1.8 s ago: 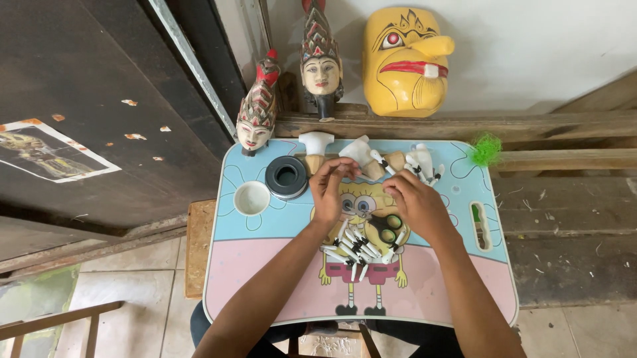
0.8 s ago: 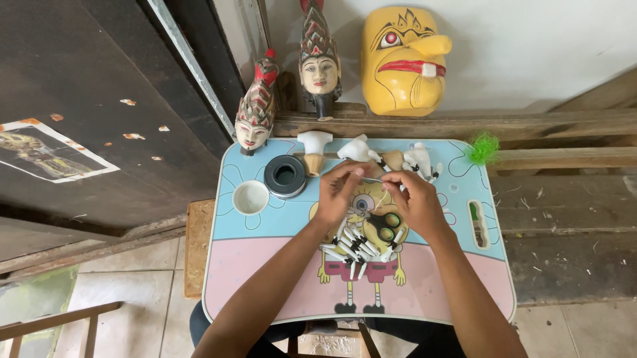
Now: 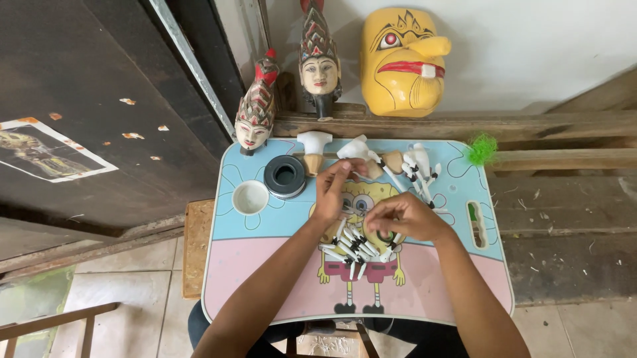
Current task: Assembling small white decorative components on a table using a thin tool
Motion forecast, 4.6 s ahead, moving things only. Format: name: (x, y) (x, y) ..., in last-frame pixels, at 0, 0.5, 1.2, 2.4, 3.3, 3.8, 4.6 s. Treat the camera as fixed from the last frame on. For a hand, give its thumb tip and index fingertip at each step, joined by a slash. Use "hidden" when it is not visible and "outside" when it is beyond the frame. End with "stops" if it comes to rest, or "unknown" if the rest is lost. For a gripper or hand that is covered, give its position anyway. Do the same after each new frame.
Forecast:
left hand: (348, 162)/(363, 162) (350, 193)/(371, 172) (358, 202)/(370, 175) (361, 178)/(366, 169) (357, 172)/(359, 162) (364, 176)/(362, 174) (344, 164)/(342, 164)
right hand: (372, 227)/(364, 224) (348, 216)/(346, 207) (347, 209)/(348, 204) (370, 187)/(366, 182) (405, 168)/(407, 163) (423, 161)/(424, 155) (426, 163)/(428, 156)

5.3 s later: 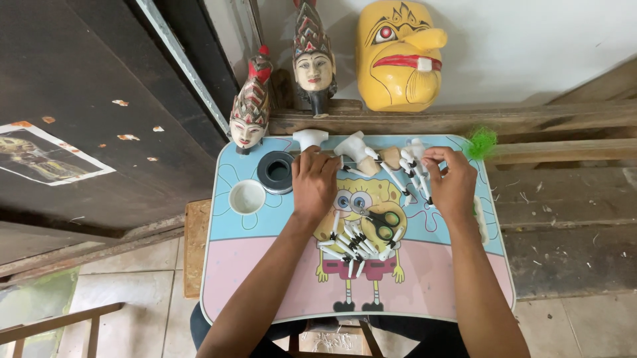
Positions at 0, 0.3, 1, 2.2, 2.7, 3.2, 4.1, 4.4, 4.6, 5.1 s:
black-handled scissors: (379, 221) (379, 221) (379, 221) (377, 220) (379, 220) (364, 201) (358, 193) (359, 192) stops
right hand: (424, 159)/(426, 153) (423, 161)/(425, 155) (421, 163)/(421, 156) (384, 231)/(371, 210) (388, 230)/(368, 200) (365, 214)/(362, 168) (362, 205)/(364, 160) (359, 204)/(359, 157) (358, 206)/(357, 162) (355, 206)/(353, 169)

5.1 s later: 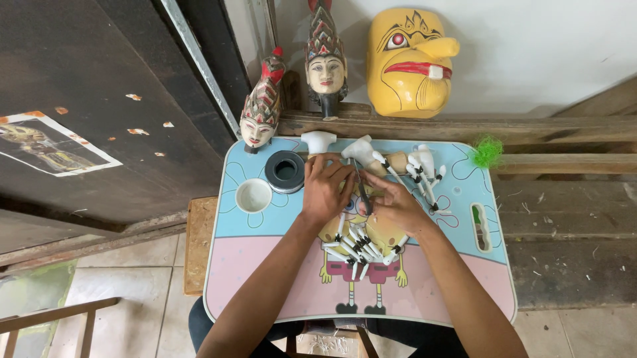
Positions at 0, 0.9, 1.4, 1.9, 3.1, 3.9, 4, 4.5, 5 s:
black-handled scissors: (362, 192) (371, 194) (384, 185) (389, 180) (459, 165) (451, 167) (451, 168) (454, 164) (399, 202)
left hand: (354, 171)/(354, 171) (346, 164)/(349, 163) (347, 168)/(351, 165) (368, 183)/(366, 182) (361, 178)/(363, 176) (354, 178)/(353, 178) stops
right hand: (361, 209)/(360, 172) (369, 210)/(368, 167) (374, 199)/(376, 175) (370, 184)/(388, 171) (435, 166)/(455, 159) (430, 173)/(446, 162) (431, 173)/(447, 162) (433, 170)/(448, 157) (396, 211)/(392, 157)

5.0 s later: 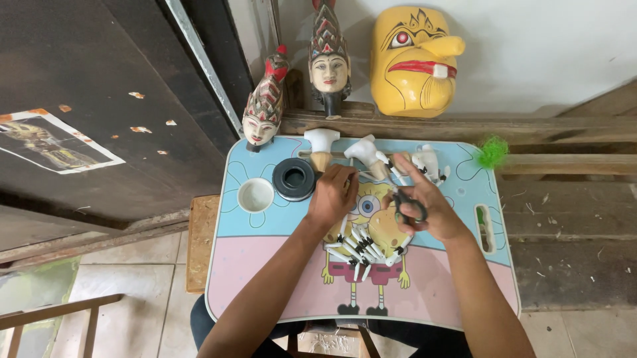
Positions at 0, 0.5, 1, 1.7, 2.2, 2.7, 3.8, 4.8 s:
black-handled scissors: (403, 202) (377, 201) (372, 200) (371, 199) (371, 199) (371, 200) (370, 196) (395, 183)
left hand: (356, 175)/(357, 174) (359, 176)/(360, 176) (361, 177)/(361, 176) (361, 178)/(361, 177) (359, 176)/(360, 173) (359, 175)/(359, 174) (359, 175)/(360, 174) (370, 181)/(373, 179)
right hand: (400, 212)/(396, 156) (369, 207)/(373, 163) (364, 211)/(365, 171) (363, 213)/(358, 184) (361, 212)/(357, 187) (363, 212)/(356, 191) (364, 207)/(357, 191) (372, 188)/(383, 172)

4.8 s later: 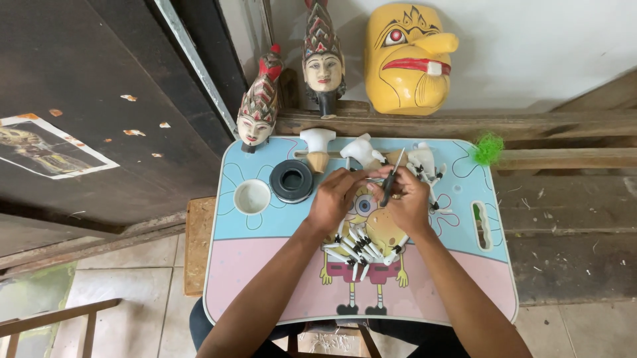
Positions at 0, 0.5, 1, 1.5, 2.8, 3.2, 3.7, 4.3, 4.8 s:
black-handled scissors: (390, 182) (392, 181) (418, 173) (440, 167) (445, 166) (444, 166) (445, 165) (415, 189) (375, 202)
left hand: (365, 180)/(368, 178) (365, 181)/(371, 181) (357, 179)/(363, 177) (354, 177)/(358, 176) (353, 176)/(354, 173) (353, 174)/(354, 173) (352, 175)/(354, 173) (354, 175)/(356, 173) (358, 177)/(358, 175)
right hand: (368, 188)/(378, 171) (374, 181)/(381, 168) (403, 172)/(409, 161) (427, 170)/(432, 158) (433, 173)/(438, 159) (430, 172)/(436, 159) (431, 172)/(437, 158) (399, 197)/(408, 153) (363, 209)/(367, 166)

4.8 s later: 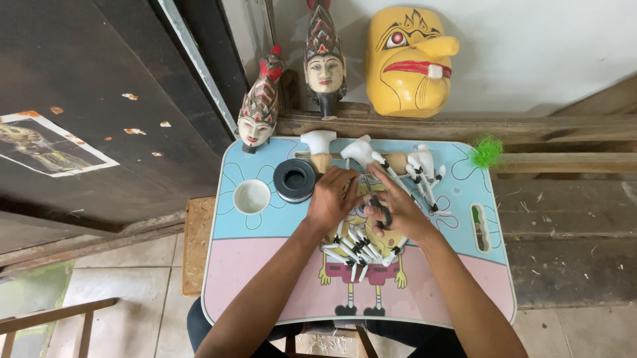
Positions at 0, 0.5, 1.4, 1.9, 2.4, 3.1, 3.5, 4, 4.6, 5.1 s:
black-handled scissors: (376, 204) (375, 202) (374, 201) (374, 202) (393, 186) (376, 184) (387, 201) (392, 215) stops
left hand: (359, 178)/(360, 177) (360, 179)/(361, 179) (360, 182)/(363, 181) (351, 171)/(353, 171) (355, 174)/(351, 157) (376, 207)/(375, 168) (340, 174)/(349, 151) (339, 173)/(350, 154) (350, 171)/(357, 160) (351, 171)/(357, 163)
right hand: (364, 211)/(368, 168) (360, 210)/(358, 178) (359, 212)/(362, 209) (364, 220)/(361, 185) (378, 197)/(391, 158) (370, 200)/(376, 168) (397, 212)/(389, 186) (401, 222)/(387, 208) (404, 222)/(389, 215) (383, 197)/(378, 190)

